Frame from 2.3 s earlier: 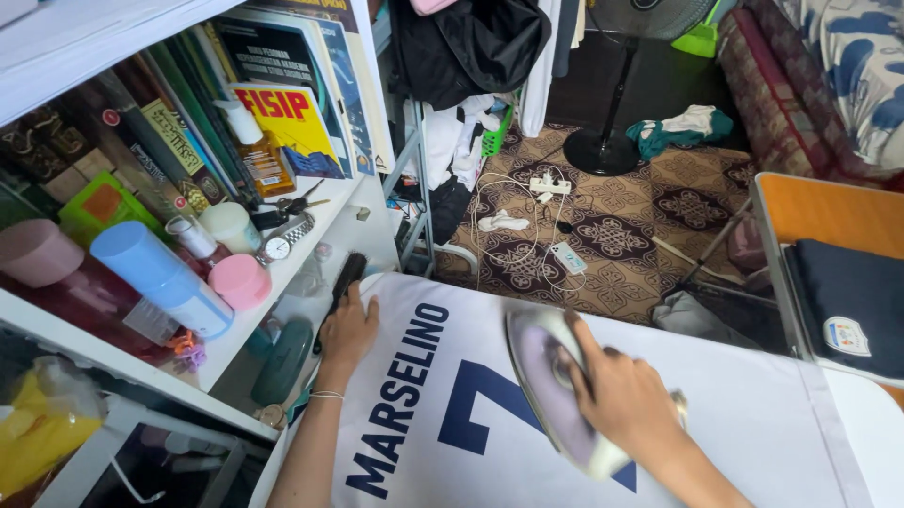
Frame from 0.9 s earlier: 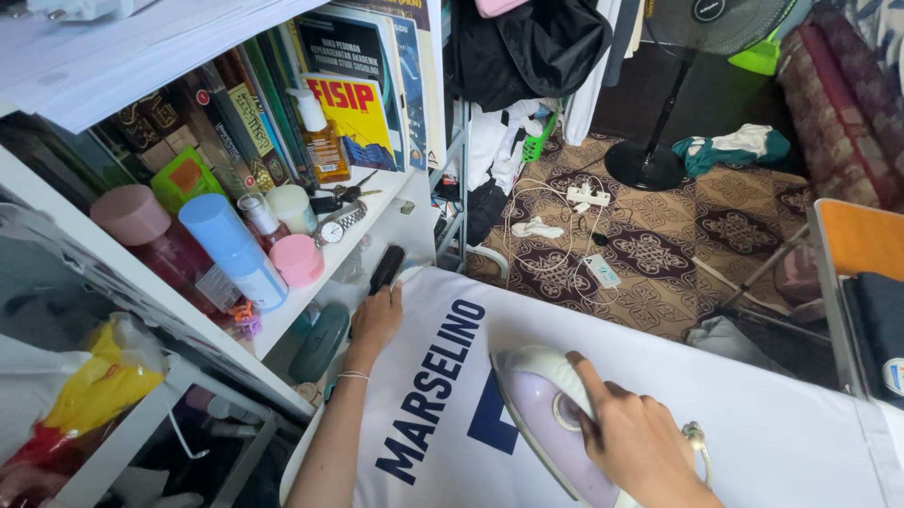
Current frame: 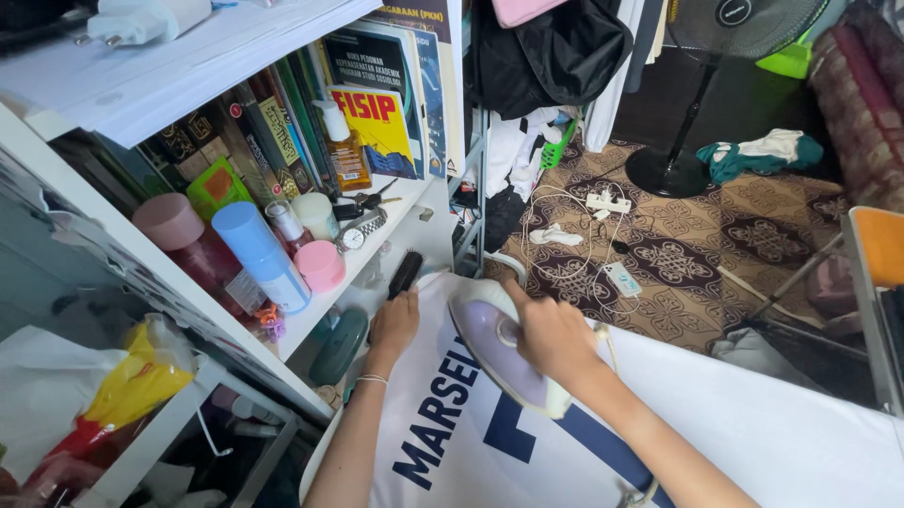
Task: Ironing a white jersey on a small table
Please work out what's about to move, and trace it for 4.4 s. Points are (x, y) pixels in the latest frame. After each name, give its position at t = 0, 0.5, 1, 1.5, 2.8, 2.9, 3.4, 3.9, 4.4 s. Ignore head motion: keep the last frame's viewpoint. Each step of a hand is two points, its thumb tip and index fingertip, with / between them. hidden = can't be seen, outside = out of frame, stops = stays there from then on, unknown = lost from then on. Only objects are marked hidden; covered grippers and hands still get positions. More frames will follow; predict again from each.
white and lilac clothes iron: (506, 343) (496, 343) (493, 336) (567, 426) (595, 424) (600, 405) (631, 394) (730, 439) (730, 439)
white Marselino number 7 jersey: (586, 433) (586, 433) (586, 433) (586, 433) (586, 433) (586, 433) (586, 433) (612, 462) (626, 465)
left hand: (413, 288)/(411, 303) (413, 287)/(410, 304) (412, 286)/(411, 303) (413, 289)/(412, 304) (413, 289)/(411, 301) (413, 290)/(412, 301) (411, 289)/(410, 299) (441, 309)/(429, 286) (503, 334)/(503, 297)
right hand: (527, 329)/(509, 276) (517, 332)/(497, 280) (506, 318)/(491, 268) (606, 427)/(572, 352) (626, 427)/(595, 351) (633, 405)/(610, 335) (656, 392)/(652, 326) (882, 468)/outside (878, 484)/(903, 444)

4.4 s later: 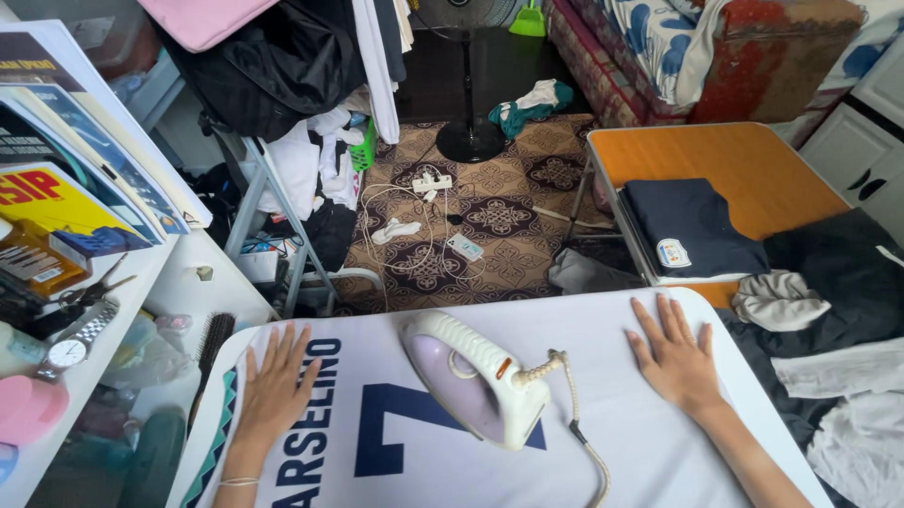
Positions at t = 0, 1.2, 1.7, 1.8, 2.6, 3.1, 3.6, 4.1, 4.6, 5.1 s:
white and lilac clothes iron: (475, 378) (475, 378) (443, 383) (436, 412) (400, 476) (404, 468) (443, 440) outside (473, 501) (494, 493)
white Marselino number 7 jersey: (459, 426) (357, 413) stops
left hand: (317, 362)/(305, 326) (314, 362)/(294, 329) (301, 358)/(285, 328) (299, 359)/(284, 330) (299, 357)/(285, 328) (300, 354)/(284, 324) (295, 355)/(282, 325) (294, 358)/(280, 326) (304, 358)/(291, 328) (306, 358)/(292, 327)
right hand: (631, 339)/(636, 300) (619, 308)/(633, 268) (481, 380)/(460, 320) (478, 391)/(447, 345) (434, 439)/(410, 416) (436, 446)/(421, 422) (467, 412)/(452, 392) (427, 485)/(397, 462) (504, 488)/(490, 459) (518, 482)/(510, 460)

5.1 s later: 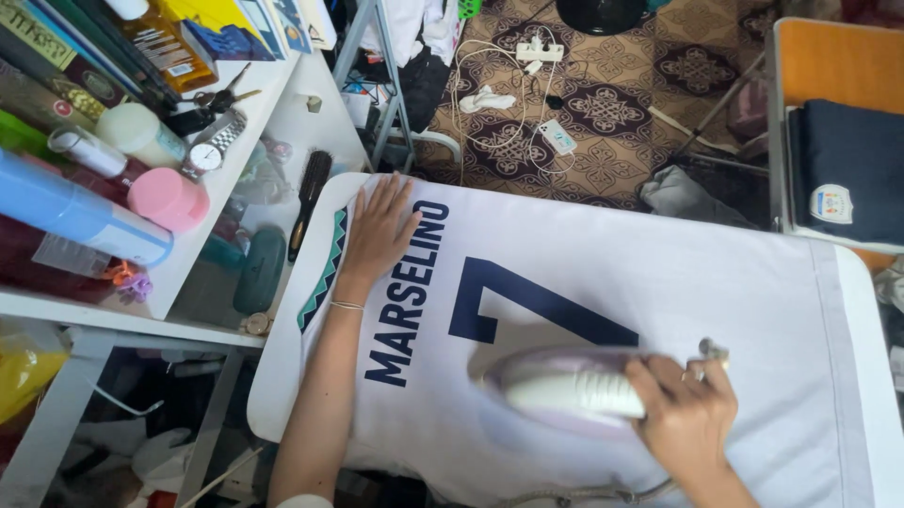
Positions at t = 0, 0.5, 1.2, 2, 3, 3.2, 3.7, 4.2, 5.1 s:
white and lilac clothes iron: (576, 388) (604, 439) (656, 356) (673, 372) (670, 375) (670, 375) (670, 375) (670, 375) outside
white Marselino number 7 jersey: (554, 308) (554, 308) (554, 308) (554, 308) (549, 311) (535, 310) (517, 308) (554, 310) (554, 310)
right hand: (625, 392)/(627, 371) (661, 445)/(668, 418) (736, 363)/(750, 338) (765, 385)/(785, 360) outside outside outside (806, 470)/(852, 396) outside

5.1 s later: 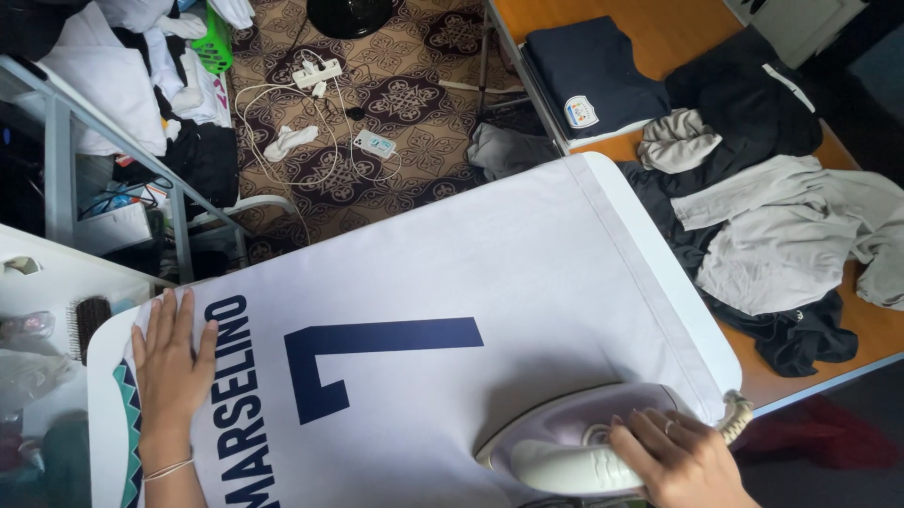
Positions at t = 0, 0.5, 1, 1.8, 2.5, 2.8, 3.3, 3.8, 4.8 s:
white and lilac clothes iron: (586, 449) (612, 367) (594, 399) (642, 361) (560, 211) (555, 198) (583, 347) (467, 428) (340, 414)
right hand: (631, 457)/(619, 424) (653, 375)/(664, 354) (609, 392)/(646, 354) (656, 339)/(697, 326) (556, 161)/(598, 149) (551, 149)/(592, 135) (588, 320)/(625, 304) (466, 456)/(483, 395) (369, 469)/(360, 389)

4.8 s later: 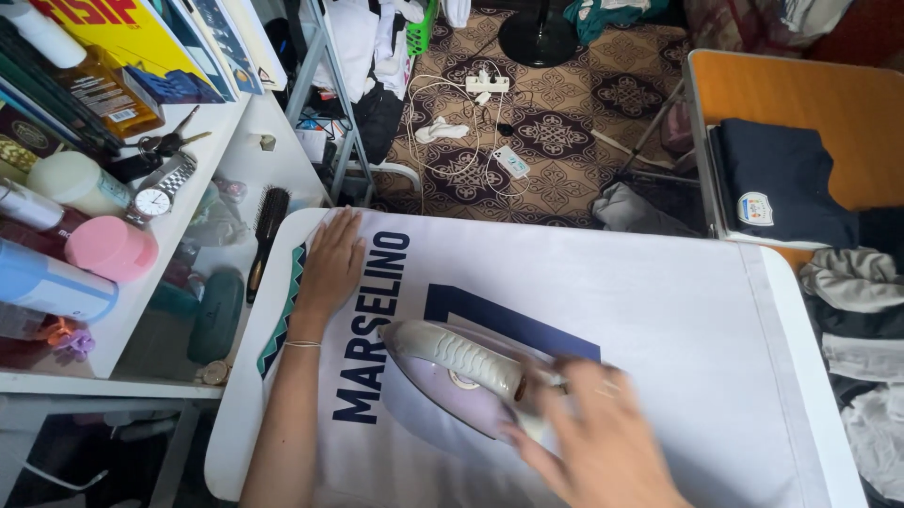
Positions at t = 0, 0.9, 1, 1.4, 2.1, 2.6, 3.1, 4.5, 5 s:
white and lilac clothes iron: (463, 375) (463, 375) (463, 375) (463, 375) (433, 305) (417, 296) (382, 260) (488, 349) (462, 396)
left hand: (363, 240)/(357, 214) (365, 241)/(356, 213) (366, 242)/(356, 213) (361, 242)/(353, 213) (338, 244)/(334, 212) (296, 232)/(271, 210) (297, 231)/(269, 210) (327, 364)/(308, 318) (312, 362)/(304, 318)

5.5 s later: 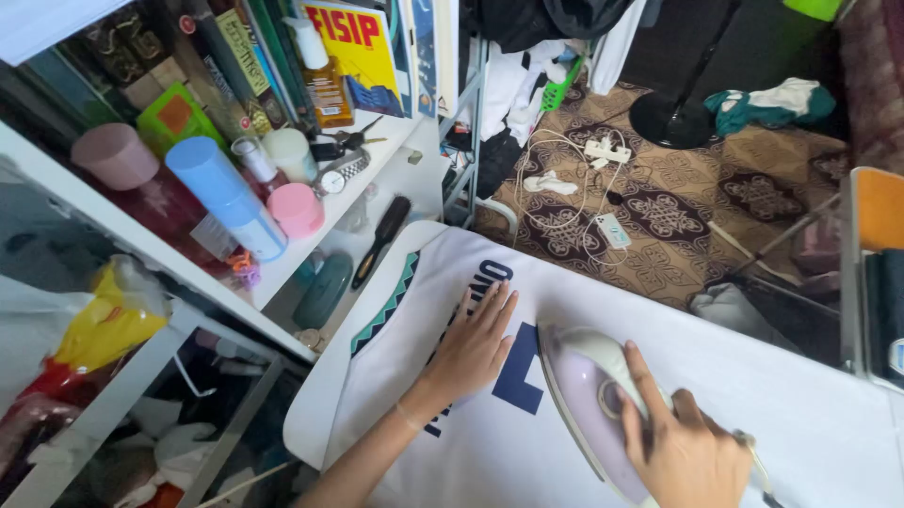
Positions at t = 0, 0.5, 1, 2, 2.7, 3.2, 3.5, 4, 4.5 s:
white and lilac clothes iron: (600, 406) (697, 402) (588, 360) (672, 417) (776, 425) outside (864, 495) (896, 506) (889, 503)
left hand: (501, 340)/(505, 296) (479, 311)/(467, 266) (491, 307)/(487, 266) (495, 311)/(485, 268) stops
right hand: (628, 403)/(633, 346) (723, 392)/(746, 343) (604, 352)/(608, 298) (700, 414)/(725, 361) (803, 416)/(835, 363) (889, 502)/outside outside outside outside

